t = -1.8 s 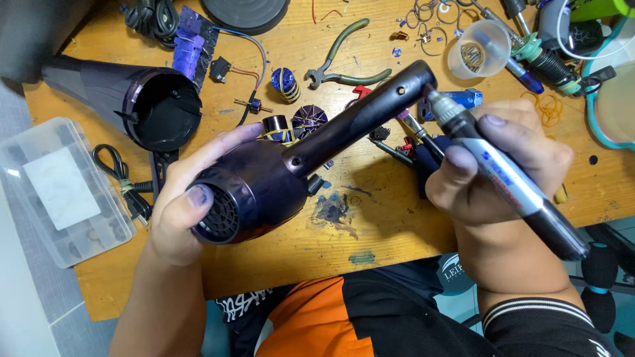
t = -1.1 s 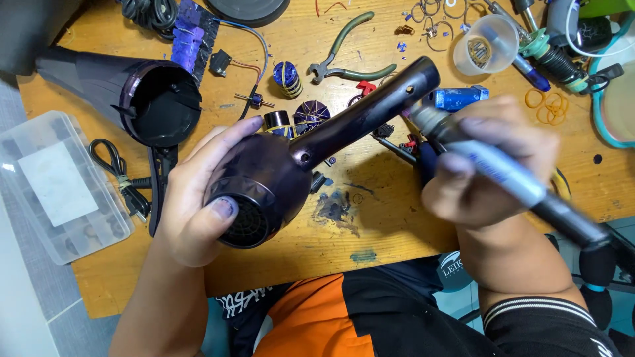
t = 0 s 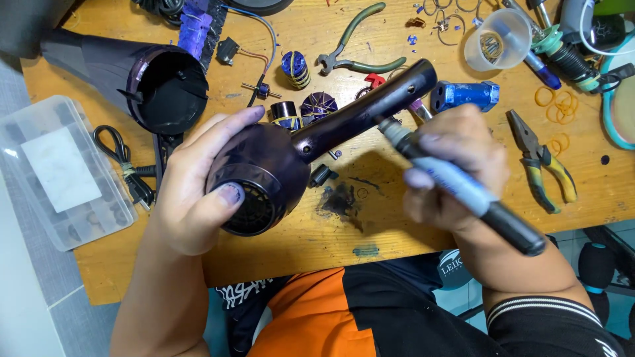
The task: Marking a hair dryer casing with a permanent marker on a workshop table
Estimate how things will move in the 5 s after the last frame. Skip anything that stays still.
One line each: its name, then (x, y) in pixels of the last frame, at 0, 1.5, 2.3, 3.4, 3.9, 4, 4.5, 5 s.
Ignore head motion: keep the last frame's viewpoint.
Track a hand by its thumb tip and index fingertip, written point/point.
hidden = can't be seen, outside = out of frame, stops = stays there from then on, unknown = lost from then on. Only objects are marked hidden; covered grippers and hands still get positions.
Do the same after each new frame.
dark purple hair dryer rear casing with handle: (290, 159) (295, 153) (302, 157) (302, 156) (296, 156) stops
black and grey permanent marker: (459, 186) (418, 197) (418, 195) (497, 159) (475, 174) (442, 183) (494, 162) (524, 181)
left hand: (237, 188)/(261, 113) (239, 182)/(263, 110) (267, 190)/(277, 117) (268, 193)/(273, 115) (257, 193)/(265, 113) (259, 192)/(266, 113) (258, 197)/(262, 114) (264, 224)/(260, 116)
right hand: (413, 172)/(426, 143) (375, 184)/(389, 162) (376, 183)/(388, 161) (443, 140)/(463, 111) (417, 162)/(429, 132) (390, 166)/(407, 147) (438, 142)/(456, 111) (464, 153)/(487, 121)

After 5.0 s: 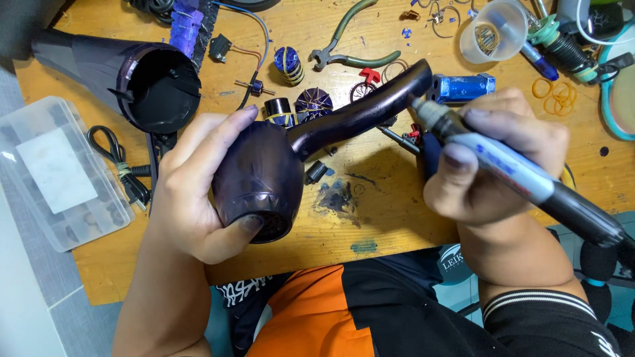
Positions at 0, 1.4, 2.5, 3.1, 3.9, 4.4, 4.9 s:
dark purple hair dryer rear casing with handle: (285, 156) (276, 153) (270, 156) (270, 192) (276, 221) (278, 220) (281, 223)
black and grey permanent marker: (516, 173) (477, 167) (503, 177) (593, 169) (401, 255) (413, 251) (415, 257)
left hand: (257, 221)/(251, 112) (270, 234)/(238, 124) (241, 238)/(220, 121) (267, 258)/(214, 174) (285, 275)/(234, 219) (286, 268)/(237, 217) (288, 267)/(245, 221)
right hand: (456, 146)/(479, 113) (426, 143)/(439, 122) (442, 154)/(461, 124) (545, 164)/(564, 118) (360, 248)/(367, 219) (364, 225)/(378, 202) (362, 235)/(378, 208)

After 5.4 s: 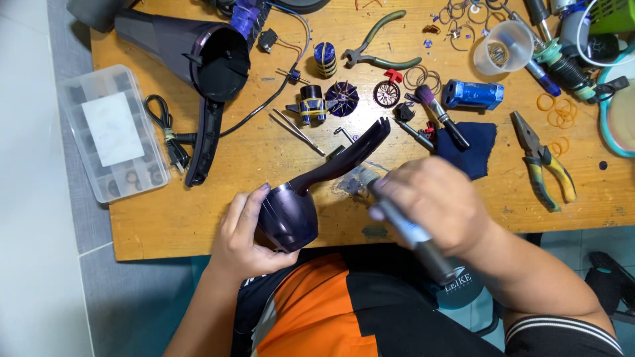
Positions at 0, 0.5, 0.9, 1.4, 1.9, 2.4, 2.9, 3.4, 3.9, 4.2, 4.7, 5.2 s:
black and grey permanent marker: (407, 224) (416, 211) (441, 190) (431, 192) (485, 201) (431, 195) (433, 189) (421, 198) (430, 194) (444, 183) (442, 196) (463, 184)
left hand: (300, 239)/(265, 188) (298, 239)/(262, 184) (290, 236)/(254, 181) (291, 237)/(254, 182) (275, 254)/(253, 180) (268, 251)/(267, 182) (279, 254)/(269, 185) (282, 257)/(270, 186) (282, 258)/(271, 188) (282, 259)/(271, 189) (282, 268)/(271, 190) (280, 266)/(268, 188)
right hand: (368, 215)/(378, 190) (395, 209)/(388, 176) (397, 178)/(412, 153) (388, 182)/(392, 160) (438, 190)/(454, 158) (384, 183)/(393, 159) (384, 173)/(394, 153) (379, 185)/(386, 164) (386, 185)/(392, 162) (400, 167)/(406, 148) (401, 183)/(398, 163) (420, 176)/(423, 151)

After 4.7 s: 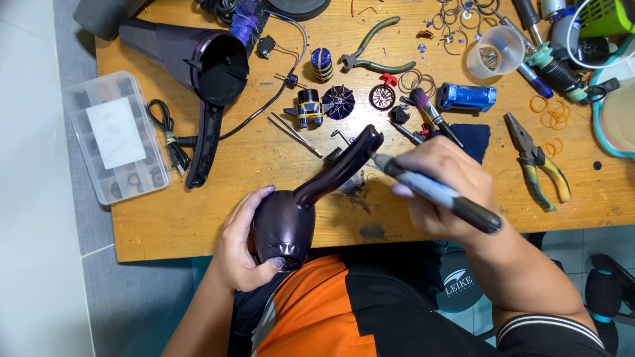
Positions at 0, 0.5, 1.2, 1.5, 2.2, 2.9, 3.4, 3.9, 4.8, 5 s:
dark purple hair dryer rear casing with handle: (298, 205) (298, 204) (299, 204) (281, 202) (282, 207) (271, 202) (280, 206) (290, 207) stops
black and grey permanent marker: (435, 192) (456, 181) (420, 202) (469, 180) (428, 206) (419, 198) (446, 202) (455, 185) (466, 190) (457, 190)
left hand: (280, 266)/(270, 190) (279, 264)/(267, 188) (280, 263)/(270, 187) (229, 234)/(261, 179) (223, 233)/(266, 185) (207, 202)/(268, 184) (219, 221)/(271, 183) (242, 249)/(267, 184) (253, 255)/(265, 188) (250, 256)/(264, 187)
right hand: (395, 181)/(392, 161) (414, 173)/(416, 149) (375, 192)/(377, 175) (427, 173)/(435, 144) (379, 197)/(391, 168) (375, 188)/(392, 161) (397, 190)/(416, 159) (410, 174)/(417, 147) (418, 178)/(429, 149) (406, 178)/(422, 154)

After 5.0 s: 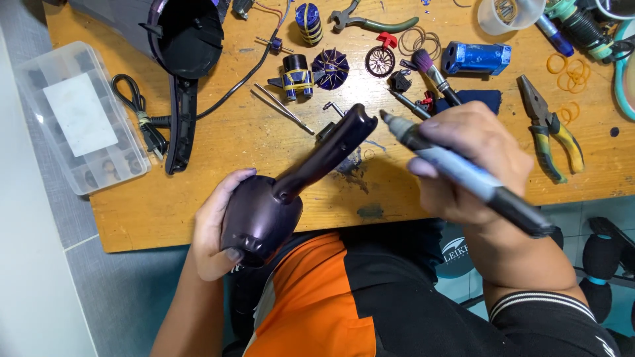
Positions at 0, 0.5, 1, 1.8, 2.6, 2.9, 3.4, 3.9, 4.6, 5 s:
dark purple hair dryer rear casing with handle: (281, 196) (284, 195) (283, 193) (283, 198) (292, 206) (293, 205) (304, 183) (300, 180) stops
black and grey permanent marker: (466, 175) (471, 178) (492, 164) (472, 175) (511, 166) (520, 146) (594, 144) (534, 184) (493, 202) (488, 216)
left hand: (238, 250)/(251, 172) (254, 255)/(251, 177) (255, 252)/(250, 176) (266, 256)/(251, 183) (286, 249)/(256, 199) (288, 246)/(258, 200) (304, 227)/(267, 184) (305, 216)/(259, 190) stops
right hand: (407, 162)/(426, 133) (415, 173)/(424, 144) (438, 164)/(445, 128) (416, 175)/(419, 144) (441, 168)/(449, 140) (458, 151)/(451, 123) (545, 143)/(538, 109) (470, 193)/(470, 147) (413, 200)/(419, 149) (405, 206)/(423, 168)

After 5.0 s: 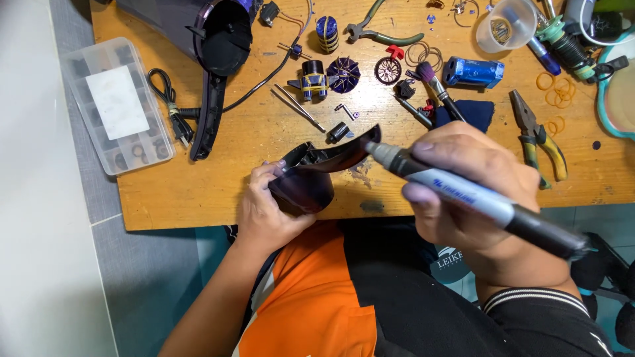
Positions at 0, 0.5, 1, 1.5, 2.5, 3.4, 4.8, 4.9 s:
dark purple hair dryer rear casing with handle: (311, 175) (311, 175) (308, 177) (307, 176) (307, 178) (308, 178) (313, 168) (296, 157)
black and grey permanent marker: (474, 198) (454, 222) (472, 201) (437, 227) (501, 172) (508, 137) (414, 176) (422, 166)
left hand: (315, 208)/(275, 177) (318, 208)/(275, 175) (314, 209)/(274, 176) (313, 210)/(274, 175) (309, 214)/(273, 175) (309, 215)/(275, 176) (324, 240)/(299, 162) (306, 231)/(292, 156)
right hand: (409, 190)/(426, 160) (398, 202)/(421, 174) (419, 189)/(432, 162) (387, 213)/(412, 182) (438, 185)/(431, 151) (450, 149)/(445, 117) (380, 185)/(400, 158) (397, 166)/(412, 146)

